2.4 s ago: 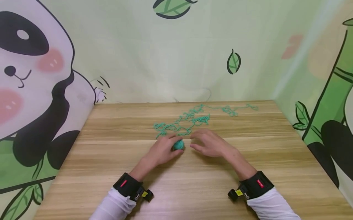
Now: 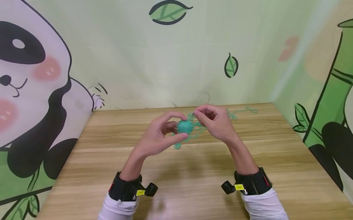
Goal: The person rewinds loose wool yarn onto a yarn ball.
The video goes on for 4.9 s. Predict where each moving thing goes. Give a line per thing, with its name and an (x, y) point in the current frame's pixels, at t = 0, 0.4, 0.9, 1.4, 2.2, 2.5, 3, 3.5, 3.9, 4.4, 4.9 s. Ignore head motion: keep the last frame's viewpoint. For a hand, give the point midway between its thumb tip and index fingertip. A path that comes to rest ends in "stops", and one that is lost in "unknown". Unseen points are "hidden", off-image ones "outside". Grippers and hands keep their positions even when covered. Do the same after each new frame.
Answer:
teal yarn ball: (185, 127) (187, 124) (185, 122) (181, 118) (179, 116) (184, 122) (189, 130) (189, 131) (187, 125) (182, 120) (177, 115)
loose teal yarn strand: (194, 130) (192, 134) (187, 136) (185, 136) (185, 135) (188, 136) (191, 140) (191, 142) (190, 139) (190, 139) (191, 132)
left hand: (184, 127) (183, 123) (181, 122) (178, 117) (177, 117) (182, 122) (185, 129) (185, 130) (182, 124) (179, 119) (174, 115)
right hand: (191, 114) (188, 117) (184, 123) (181, 125) (182, 128) (186, 127) (189, 123) (188, 121) (186, 124) (186, 129) (181, 134)

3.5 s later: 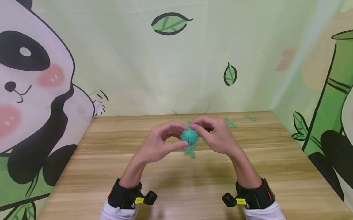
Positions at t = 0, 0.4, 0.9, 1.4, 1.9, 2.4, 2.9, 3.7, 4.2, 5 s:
teal yarn ball: (189, 137) (187, 131) (183, 126) (177, 121) (181, 126) (185, 132) (188, 140) (187, 137) (183, 129) (179, 123)
loose teal yarn strand: (191, 148) (190, 145) (190, 145) (191, 138) (192, 142) (194, 142) (197, 141) (196, 144) (191, 144) (194, 123)
left hand: (185, 136) (182, 130) (179, 125) (175, 121) (179, 126) (182, 132) (184, 138) (183, 136) (179, 128) (176, 123)
right hand: (188, 127) (186, 130) (187, 135) (181, 140) (185, 136) (188, 130) (189, 129) (186, 128) (184, 134) (180, 139)

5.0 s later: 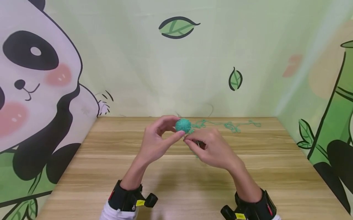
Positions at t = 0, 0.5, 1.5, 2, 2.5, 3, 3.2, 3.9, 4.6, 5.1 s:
teal yarn ball: (183, 126) (185, 129) (194, 144) (191, 138) (188, 132) (184, 127) (183, 126) (186, 130) (192, 144) (192, 145)
loose teal yarn strand: (199, 126) (200, 129) (204, 151) (201, 150) (200, 150) (201, 143) (201, 143) (198, 148) (203, 146) (201, 151)
left hand: (180, 126) (182, 128) (188, 143) (185, 137) (183, 131) (180, 127) (180, 127) (183, 130) (188, 143) (187, 144)
right hand: (184, 142) (187, 140) (193, 131) (189, 132) (189, 137) (186, 142) (185, 143) (190, 138) (197, 129) (190, 130)

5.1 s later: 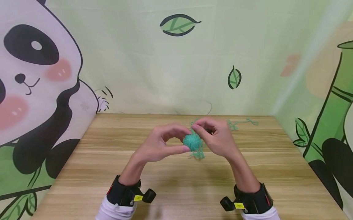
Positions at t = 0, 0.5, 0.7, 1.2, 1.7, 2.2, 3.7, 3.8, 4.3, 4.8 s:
teal yarn ball: (192, 142) (188, 131) (187, 129) (184, 125) (185, 125) (186, 127) (193, 143) (193, 142) (187, 130) (185, 125)
left hand: (186, 140) (184, 131) (182, 129) (181, 125) (181, 125) (183, 127) (187, 141) (186, 140) (183, 130) (181, 126)
right hand: (190, 127) (189, 133) (187, 134) (184, 139) (186, 137) (190, 134) (190, 128) (190, 128) (188, 133) (186, 138)

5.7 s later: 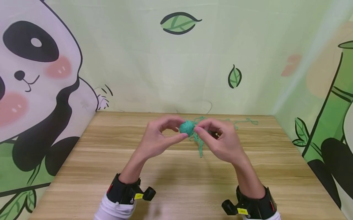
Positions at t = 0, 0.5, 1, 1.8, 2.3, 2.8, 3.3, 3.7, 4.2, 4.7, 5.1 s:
teal yarn ball: (188, 128) (192, 138) (193, 145) (191, 139) (188, 131) (185, 125) (184, 124) (186, 125) (189, 130) (191, 137) (193, 141)
loose teal yarn strand: (199, 140) (202, 141) (203, 141) (203, 145) (201, 147) (201, 124) (201, 139) (201, 146) (204, 146) stops
left hand: (184, 128) (187, 138) (188, 143) (185, 138) (183, 130) (181, 124) (180, 124) (181, 125) (185, 130) (186, 137) (186, 140)
right hand: (192, 130) (195, 127) (196, 125) (191, 127) (189, 131) (184, 139) (185, 139) (189, 135) (193, 130) (194, 127) (194, 126)

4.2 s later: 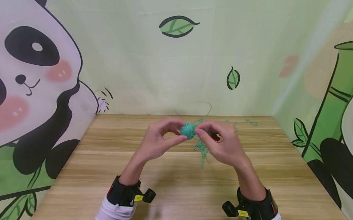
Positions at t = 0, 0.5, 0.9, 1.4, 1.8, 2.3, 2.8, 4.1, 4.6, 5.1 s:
teal yarn ball: (188, 131) (190, 138) (192, 142) (192, 143) (189, 137) (183, 125) (183, 126) (192, 145) (188, 136) (185, 127)
left hand: (184, 131) (185, 138) (186, 141) (185, 141) (183, 136) (178, 126) (179, 126) (185, 142) (183, 135) (180, 127)
right hand: (192, 131) (193, 128) (193, 127) (190, 126) (187, 129) (184, 138) (185, 138) (189, 130) (185, 132) (186, 139)

